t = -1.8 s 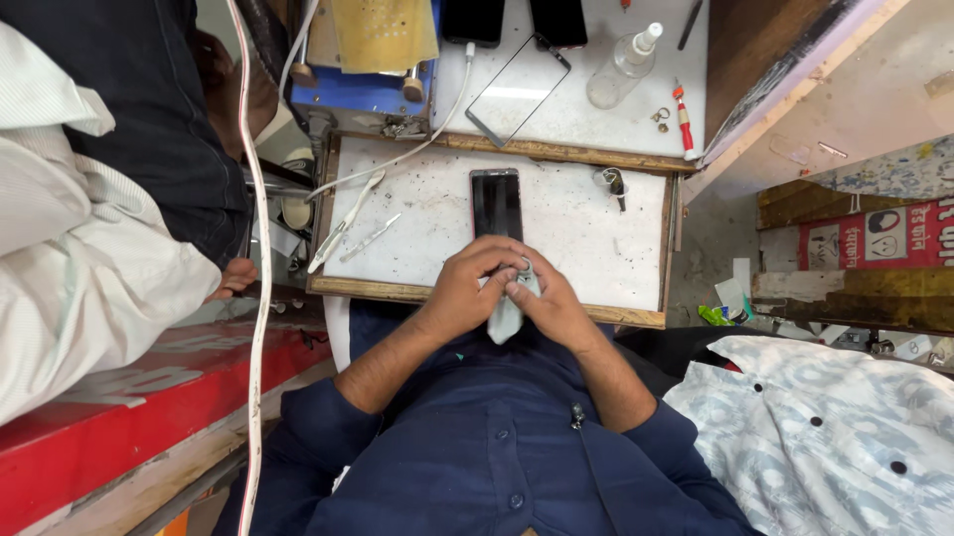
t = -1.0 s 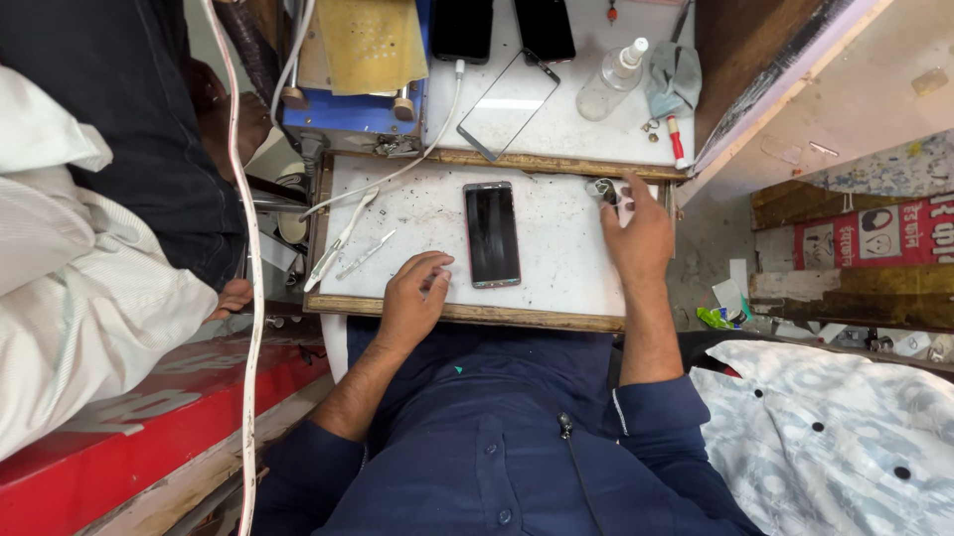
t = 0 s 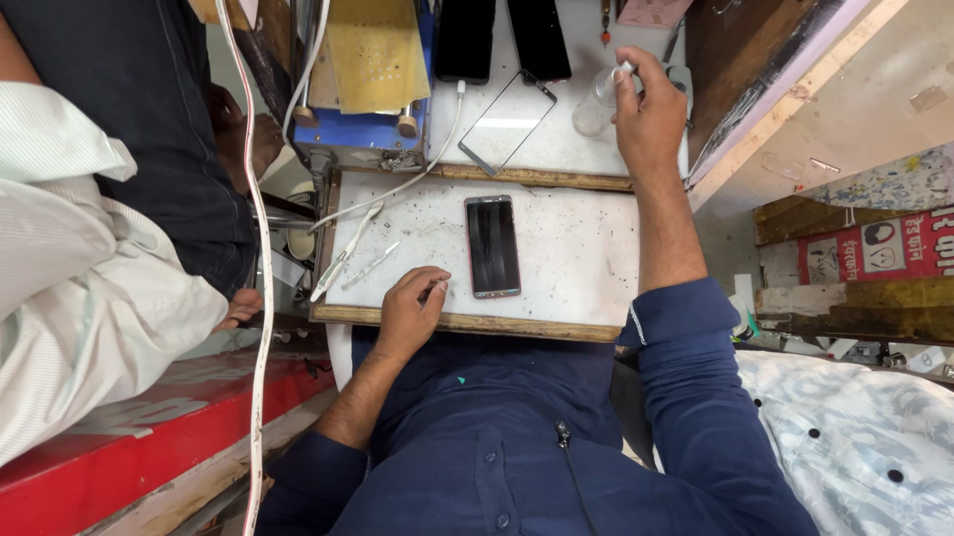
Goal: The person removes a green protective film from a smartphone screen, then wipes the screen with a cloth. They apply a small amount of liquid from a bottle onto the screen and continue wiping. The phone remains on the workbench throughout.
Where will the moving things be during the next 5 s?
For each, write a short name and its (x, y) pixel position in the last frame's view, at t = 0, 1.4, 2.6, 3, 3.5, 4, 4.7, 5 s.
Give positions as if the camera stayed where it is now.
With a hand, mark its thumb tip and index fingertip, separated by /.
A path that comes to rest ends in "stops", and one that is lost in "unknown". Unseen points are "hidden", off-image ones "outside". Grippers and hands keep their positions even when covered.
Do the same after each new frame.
glue tube with white nozzle: hidden hidden (503, 276) (457, 248) (441, 240) (453, 248) (437, 261) (485, 291)
clear spray bottle: (601, 101) (636, 65) stops
left hand: (443, 284)/(446, 275) (434, 276)/(417, 244) (501, 279)/(498, 257) (456, 249)/(446, 232) (447, 246)/(439, 218) (459, 259)/(447, 228) (443, 268)/(422, 245) (484, 296)/(480, 266)
right hand: (620, 77)/(627, 51) (674, 32)/outside (518, 259)/(493, 251) (506, 279)/(503, 270) (571, 246)/(583, 223) (495, 265)/(496, 251) (655, 236)/(664, 232) (558, 273)/(555, 251)

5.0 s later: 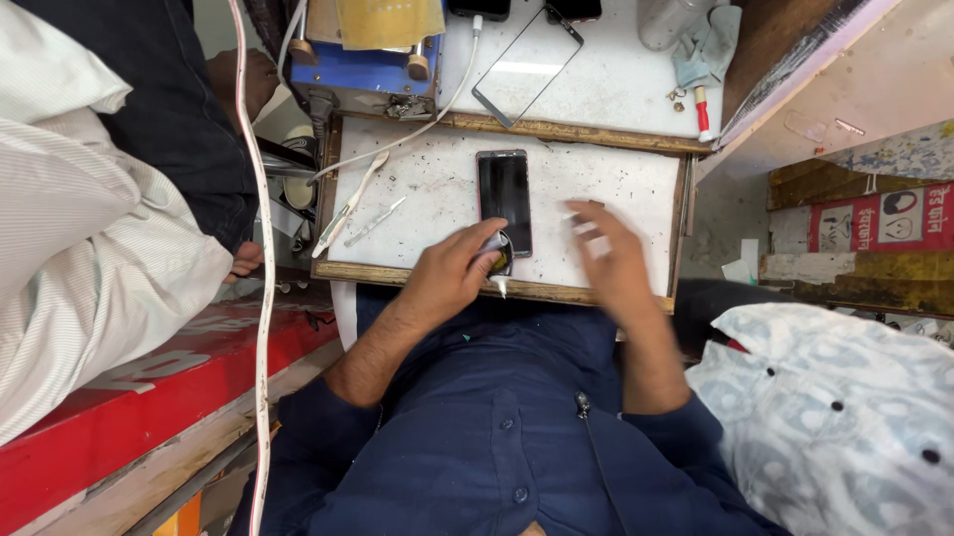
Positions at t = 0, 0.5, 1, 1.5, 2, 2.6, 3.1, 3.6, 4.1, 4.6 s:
glue tube with white nozzle: (498, 253) (505, 272) (503, 269) (507, 272) (501, 266) stops
left hand: (494, 257)/(491, 225) (502, 268)/(503, 248) (483, 265)/(495, 253) (488, 267)/(498, 260) (485, 257)/(490, 253) (487, 251)/(483, 255) (489, 263)/(494, 255) (488, 261)/(496, 255) (492, 261)/(502, 248) (494, 266)/(497, 255)
right hand: (574, 235)/(572, 212) (516, 257)/(520, 254) (516, 266)/(517, 262) (511, 263)/(511, 267) (512, 268)/(506, 249) (509, 270)/(503, 253) (514, 254)/(511, 256) stops

